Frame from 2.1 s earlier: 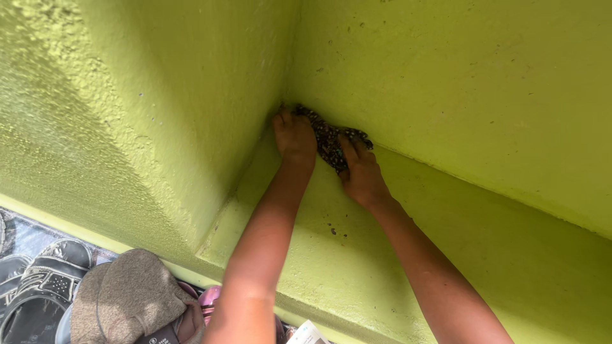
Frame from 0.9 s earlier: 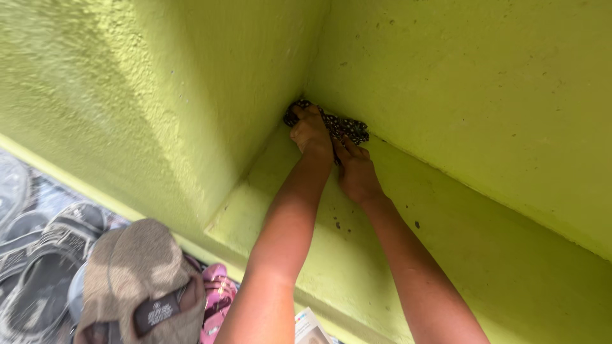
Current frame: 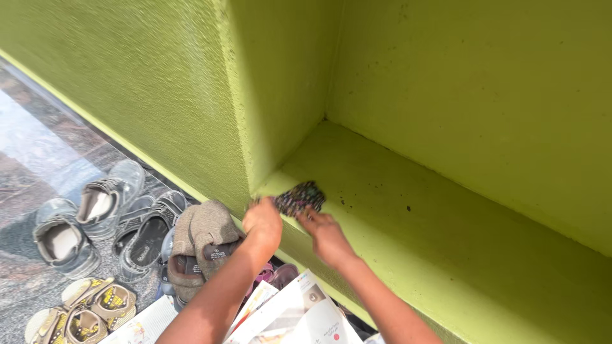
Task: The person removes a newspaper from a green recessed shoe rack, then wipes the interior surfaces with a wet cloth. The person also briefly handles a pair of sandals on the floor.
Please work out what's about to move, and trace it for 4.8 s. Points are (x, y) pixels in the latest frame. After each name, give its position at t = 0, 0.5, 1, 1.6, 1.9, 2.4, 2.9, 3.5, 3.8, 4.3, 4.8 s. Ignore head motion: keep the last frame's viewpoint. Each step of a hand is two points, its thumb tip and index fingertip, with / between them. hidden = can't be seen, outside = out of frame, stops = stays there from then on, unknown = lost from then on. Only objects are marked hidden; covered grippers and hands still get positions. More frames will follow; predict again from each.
dark patterned cloth: (295, 200) (321, 181) (311, 183) (361, 239) (365, 214) (356, 213) (372, 194) (348, 162) (357, 165) (346, 164) (354, 159)
left hand: (272, 208)/(265, 203) (320, 178)/(296, 157) (310, 191)/(274, 174) (340, 265)/(334, 256) (330, 226)/(329, 202) (339, 239)/(335, 235) (348, 182)/(352, 176) (351, 117)/(343, 107) (363, 129)/(345, 118) (345, 134)/(347, 126) (357, 129)/(353, 121)
right hand: (321, 236)/(301, 213) (310, 209)/(320, 185) (315, 218)/(315, 195) (378, 276)/(375, 250) (366, 246)/(375, 222) (368, 255)/(367, 232) (377, 220)/(373, 200) (354, 186)/(363, 166) (355, 197)/(359, 181) (360, 187)/(358, 178) (347, 186)/(348, 171)

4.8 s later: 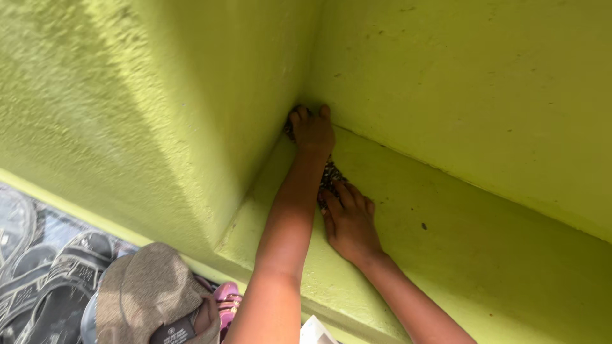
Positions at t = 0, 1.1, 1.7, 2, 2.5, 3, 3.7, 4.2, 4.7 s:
dark patterned cloth: (328, 170) (330, 171) (343, 160) (388, 197) (398, 199) (405, 262) (465, 294) (448, 267) outside
left hand: (326, 127)/(320, 117) (342, 132)/(320, 117) (390, 148)/(376, 136) (461, 200)/(456, 179) (385, 184)/(364, 163) (383, 261)/(367, 236) (427, 266)/(404, 243) (434, 287)/(425, 257) outside
right hand: (326, 214)/(324, 192) (352, 208)/(342, 195) (389, 220)/(368, 197) (452, 256)/(432, 233) (426, 230)/(431, 198) (438, 293)/(433, 265) (524, 295)/(517, 274) (457, 283)/(452, 255) outside

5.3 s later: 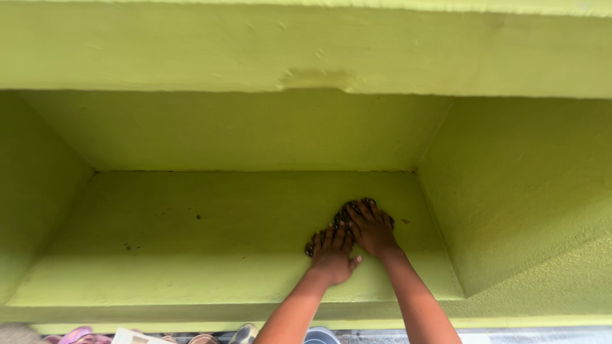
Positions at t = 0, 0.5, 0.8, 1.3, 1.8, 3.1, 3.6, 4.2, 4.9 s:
dark patterned cloth: (342, 220) (373, 212) (411, 241) (366, 280) (211, 307) (367, 186) (380, 179) (287, 182) (401, 177)
left hand: (360, 255)/(350, 231) (401, 251)/(386, 222) (434, 299)/(418, 254) (358, 328)/(366, 284) (181, 298)/(202, 281) (363, 221)/(358, 199) (379, 205)/(374, 187) (305, 213)/(292, 193) (403, 221)/(397, 191)
right hand: (351, 224)/(349, 205) (386, 214)/(391, 198) (425, 249)/(435, 236) (369, 311)/(382, 296) (222, 281)/(232, 287) (380, 194)/(374, 182) (395, 180)/(399, 172) (299, 179)/(295, 174) (413, 182)/(422, 171)

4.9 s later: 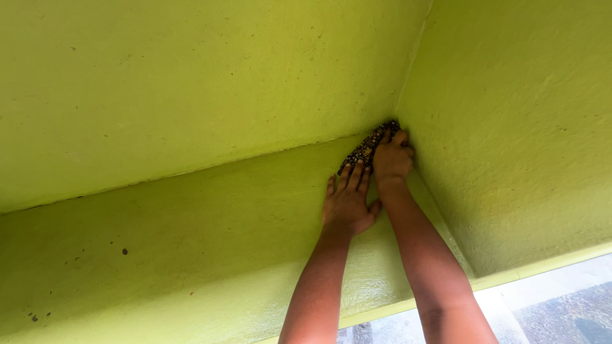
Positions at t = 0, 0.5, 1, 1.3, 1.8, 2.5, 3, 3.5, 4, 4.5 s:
dark patterned cloth: (368, 147) (370, 144) (382, 174) (359, 227) (181, 258) (140, 328) (326, 259) (302, 200) outside outside
left hand: (381, 202)/(366, 166) (386, 200)/(366, 162) (387, 224)/(371, 190) (349, 270)/(338, 248) (171, 315)/(167, 297) outside (327, 290)/(310, 261) (294, 224)/(288, 204) outside outside
right hand: (384, 147)/(391, 132) (383, 146)/(388, 146) (395, 185)/(403, 183) (376, 240)/(390, 231) (209, 260)/(219, 245) (200, 323)/(172, 313) (368, 270)/(358, 248) (314, 211)/(312, 192) outside outside

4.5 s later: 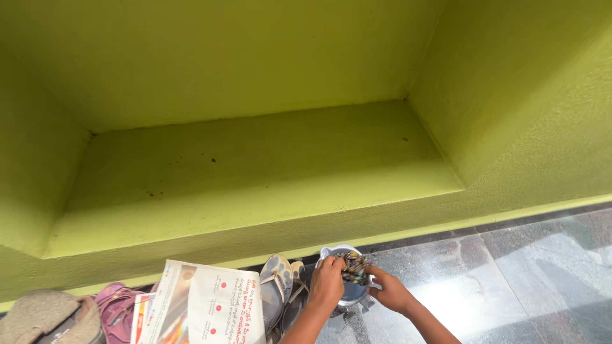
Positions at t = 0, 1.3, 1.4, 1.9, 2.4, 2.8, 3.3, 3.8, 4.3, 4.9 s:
dark patterned cloth: (354, 267) (380, 299) (378, 301) (368, 301) (385, 281) (361, 297) (373, 306) (375, 291) (377, 319) (368, 307)
left hand: (336, 276)/(341, 268) (368, 296)/(370, 290) (367, 298)/(368, 290) (365, 309)/(363, 305) (375, 291)/(373, 280) (360, 313)/(359, 307) (381, 325)/(374, 309) (360, 295)/(363, 283) (371, 318)/(375, 304) (364, 293)/(367, 284)
right hand: (370, 288)/(363, 270) (381, 301)/(378, 295) (381, 305)/(378, 295) (376, 307)/(372, 289) (396, 288)/(392, 285) (372, 310)/(369, 297) (374, 305)/(374, 305) (391, 279)/(391, 288) (374, 294)/(363, 297) (363, 310)/(368, 295)

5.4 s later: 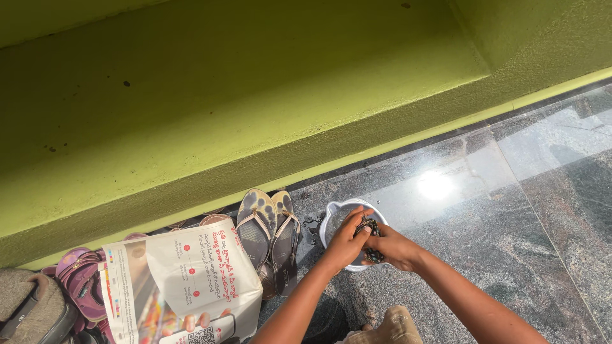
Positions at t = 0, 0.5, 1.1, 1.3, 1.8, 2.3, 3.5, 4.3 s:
dark patterned cloth: (370, 239) (375, 239) hidden hidden hidden hidden (275, 302) (209, 286)
folded newspaper: (179, 287) (179, 287) (179, 287) (179, 287) (179, 287) (179, 287) (193, 329) (199, 278)
left hand: (368, 232)/(368, 214) (364, 234)/(369, 228) (351, 233)/(350, 222) (348, 229)/(348, 223) (347, 236)/(348, 227) (348, 236)/(348, 228) outside/(167, 322) (146, 290)/(143, 290)
right hand: (362, 240)/(364, 231) (364, 253)/(363, 248) (355, 234)/(357, 217) (359, 236)/(358, 215) (357, 234)/(359, 219) (357, 235)/(361, 223) (255, 320)/(257, 310) (203, 269)/(201, 272)

